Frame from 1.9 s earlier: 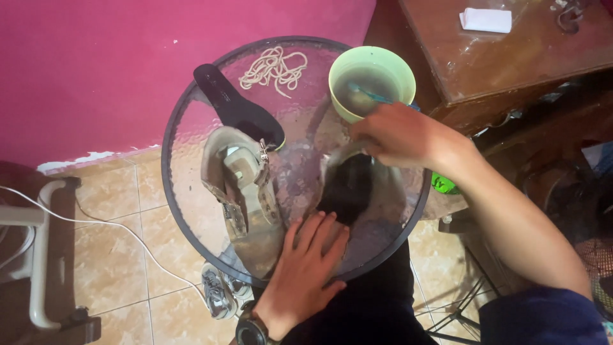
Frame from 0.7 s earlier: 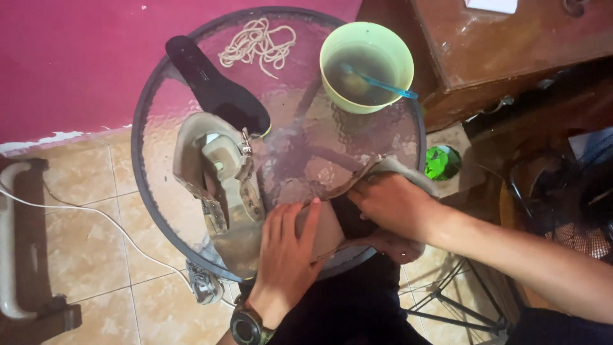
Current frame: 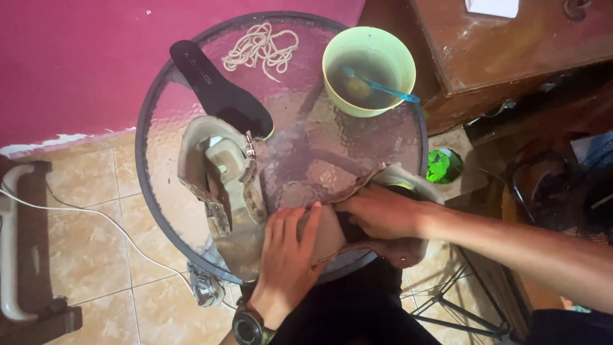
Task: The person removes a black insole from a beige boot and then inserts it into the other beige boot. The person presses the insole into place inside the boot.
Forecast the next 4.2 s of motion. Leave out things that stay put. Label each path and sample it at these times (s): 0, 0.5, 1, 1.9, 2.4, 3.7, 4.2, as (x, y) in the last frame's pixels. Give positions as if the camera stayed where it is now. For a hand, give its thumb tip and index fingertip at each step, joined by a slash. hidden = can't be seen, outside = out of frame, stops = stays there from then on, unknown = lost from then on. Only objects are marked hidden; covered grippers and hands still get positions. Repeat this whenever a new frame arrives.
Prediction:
black insole: (352, 230) (361, 230) (366, 231) (354, 237) (358, 231) (356, 227) (354, 233)
left hand: (329, 257)/(316, 204) (333, 258)/(327, 210) (317, 269)/(302, 201) stops
right hand: (350, 219)/(319, 209) (339, 211)/(329, 222) (348, 227)/(321, 212) (347, 235)/(321, 213) (354, 222)/(339, 209) (368, 209)/(368, 216) (357, 215)/(347, 221)

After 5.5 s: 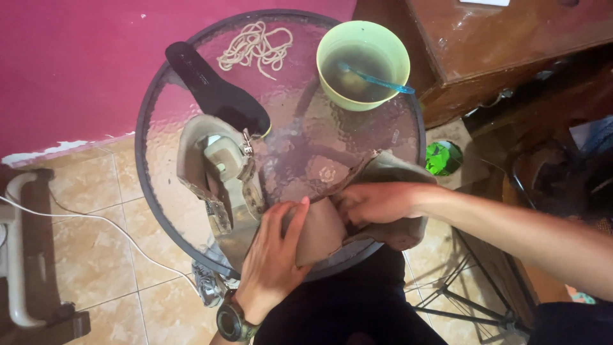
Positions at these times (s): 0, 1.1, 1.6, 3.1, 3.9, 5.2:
black insole: hidden (363, 200) (359, 205) (354, 214) (358, 211) (352, 217)
right hand: (356, 223)/(323, 226) (407, 191)/(404, 200) (395, 203)/(401, 211) (378, 212)/(383, 215) (379, 202)/(384, 209) (356, 211)/(373, 213)

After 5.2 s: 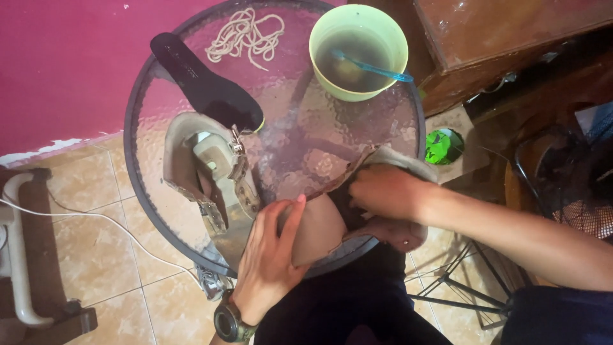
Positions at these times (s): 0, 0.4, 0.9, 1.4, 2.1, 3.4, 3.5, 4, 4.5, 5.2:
left hand: (307, 258)/(300, 197) (308, 256)/(301, 196) (307, 256)/(300, 197) (309, 257)/(300, 196) (290, 244)/(306, 204) (311, 242)/(306, 201) (312, 243)/(306, 200) (311, 245)/(308, 199) (323, 246)/(306, 198) (320, 247)/(306, 199)
right hand: (354, 205)/(371, 207) (359, 214)/(375, 212) (347, 205)/(350, 202) (354, 225)/(362, 219) (347, 219)/(342, 218) (348, 219)/(334, 226) (351, 212)/(335, 217) (352, 229)/(330, 199) (350, 207)/(326, 202) (357, 196)/(326, 196)

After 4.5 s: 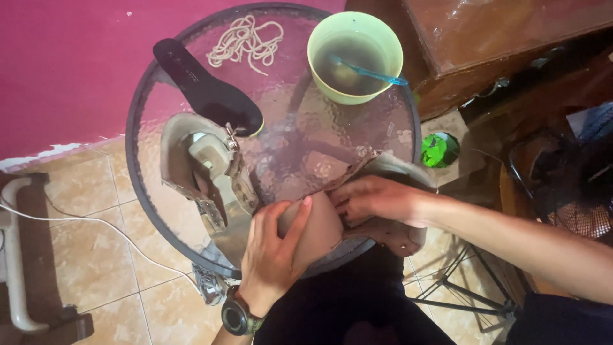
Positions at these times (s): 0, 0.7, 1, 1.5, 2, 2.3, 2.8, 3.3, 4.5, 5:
black insole: (348, 214) (352, 211) (346, 213) (347, 212) (358, 200) (358, 200) (360, 200) hidden hidden hidden
left hand: (323, 248)/(305, 201) (319, 249)/(306, 202) (317, 245)/(306, 202) (321, 250)/(309, 198) (312, 253)/(307, 199) (312, 256)/(307, 200) stops
right hand: (349, 210)/(325, 205) (355, 200)/(325, 199) (358, 214)/(314, 204) (356, 220)/(319, 205) (387, 184)/(388, 197) (374, 185)/(393, 212) (416, 189)/(372, 190) (350, 215)/(349, 221) (349, 215)/(338, 222) (349, 214)/(341, 226)

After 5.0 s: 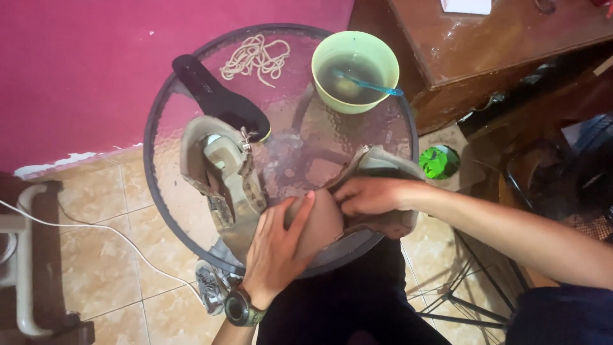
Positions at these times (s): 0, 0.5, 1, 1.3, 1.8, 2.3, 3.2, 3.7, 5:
right hand: (348, 210)/(340, 222) (346, 207)/(350, 219) (349, 207)/(342, 224) (351, 216)/(336, 221) (349, 214)/(339, 225) (347, 223)/(355, 212) (351, 227)/(338, 225) (363, 209)/(319, 199) (351, 215)/(326, 203)

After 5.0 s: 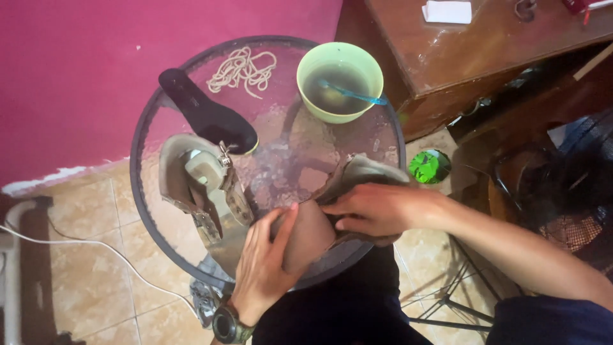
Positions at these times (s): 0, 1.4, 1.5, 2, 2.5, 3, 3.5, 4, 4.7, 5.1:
beige boot: (329, 225) (335, 212) (334, 214) (326, 217) (326, 217) (329, 215) (332, 216) (329, 216) (323, 209) (321, 213)
left hand: (307, 262)/(294, 206) (350, 238)/(332, 207) (349, 238)/(336, 204) (338, 242)/(326, 239) (340, 243)/(317, 217) (340, 232)/(325, 201) (338, 235)/(326, 199) (336, 237)/(319, 196) (332, 227)/(305, 187) (334, 234)/(301, 191)
right hand: (336, 226)/(312, 214) (357, 211)/(359, 163) (357, 207)/(351, 168) (357, 228)/(337, 179) (366, 219)/(340, 190) (377, 237)/(343, 166) (366, 235)/(335, 166) (347, 219)/(342, 183) (340, 204)/(343, 177) (343, 215)/(336, 167)

